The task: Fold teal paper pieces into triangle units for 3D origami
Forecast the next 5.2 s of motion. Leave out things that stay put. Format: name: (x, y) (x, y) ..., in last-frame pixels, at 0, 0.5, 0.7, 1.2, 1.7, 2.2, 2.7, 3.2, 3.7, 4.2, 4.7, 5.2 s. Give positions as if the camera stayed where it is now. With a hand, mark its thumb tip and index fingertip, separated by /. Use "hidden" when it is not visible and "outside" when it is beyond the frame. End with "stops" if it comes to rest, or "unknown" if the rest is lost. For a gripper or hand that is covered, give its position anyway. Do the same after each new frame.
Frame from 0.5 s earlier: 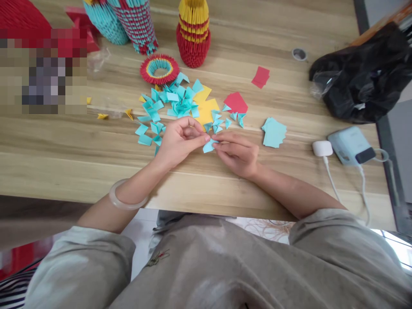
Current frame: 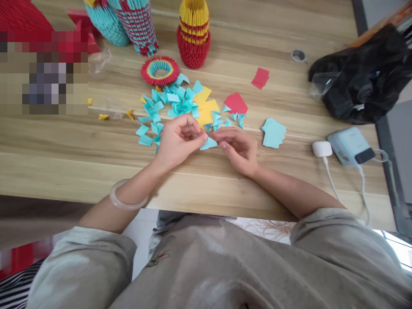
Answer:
small teal paper piece: (209, 143) (213, 143) (213, 143) (212, 142) (212, 134) (211, 133) (209, 133) (210, 136) (212, 136) (208, 140) stops
left hand: (214, 138)/(197, 135) (220, 144)/(205, 139) (219, 143)/(209, 140) (214, 139)/(210, 141) (216, 141)/(209, 139) (213, 138)/(209, 134) (213, 140)/(209, 134) (214, 144)/(211, 141) (214, 143)/(211, 141) (213, 145)/(212, 144) (212, 141)/(210, 141) (212, 144)/(211, 139)
right hand: (219, 145)/(213, 142) (214, 139)/(215, 143) (214, 140)/(215, 144) (214, 143)/(214, 145) (215, 142)/(218, 136) (218, 139)/(217, 134) (216, 141)/(214, 139) (213, 143)/(213, 144) (212, 144)/(213, 145) (208, 148)/(211, 150) (210, 145)/(209, 147) (209, 146)/(213, 146)

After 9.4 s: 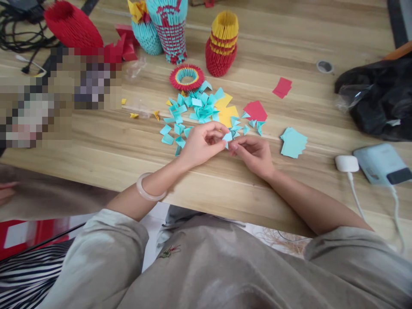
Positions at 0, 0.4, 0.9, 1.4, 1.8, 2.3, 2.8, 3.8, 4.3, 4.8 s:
left hand: (227, 143)/(229, 136) (227, 147)/(231, 143) (231, 147)/(233, 145) (228, 145)/(232, 143) (231, 146)/(237, 146) (230, 146)/(238, 148) (231, 146)/(238, 147) (231, 146)/(238, 141) (232, 145)/(237, 144) (232, 147)/(237, 148)
right hand: (231, 146)/(230, 149) (232, 144)/(235, 145) stops

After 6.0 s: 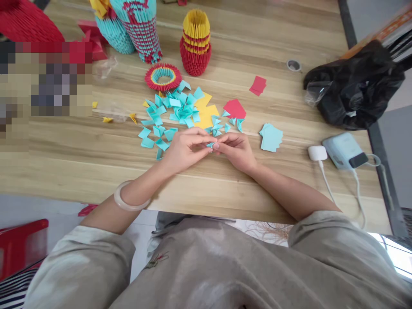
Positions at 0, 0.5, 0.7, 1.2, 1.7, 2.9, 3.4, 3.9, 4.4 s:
left hand: (214, 149)/(218, 142) (217, 153)/(218, 140) (218, 147)/(215, 145) (215, 149)/(214, 144) (215, 148)/(209, 144) (213, 150)/(200, 144) (215, 150)/(207, 149) (217, 144)/(208, 142) (216, 141)/(205, 141)

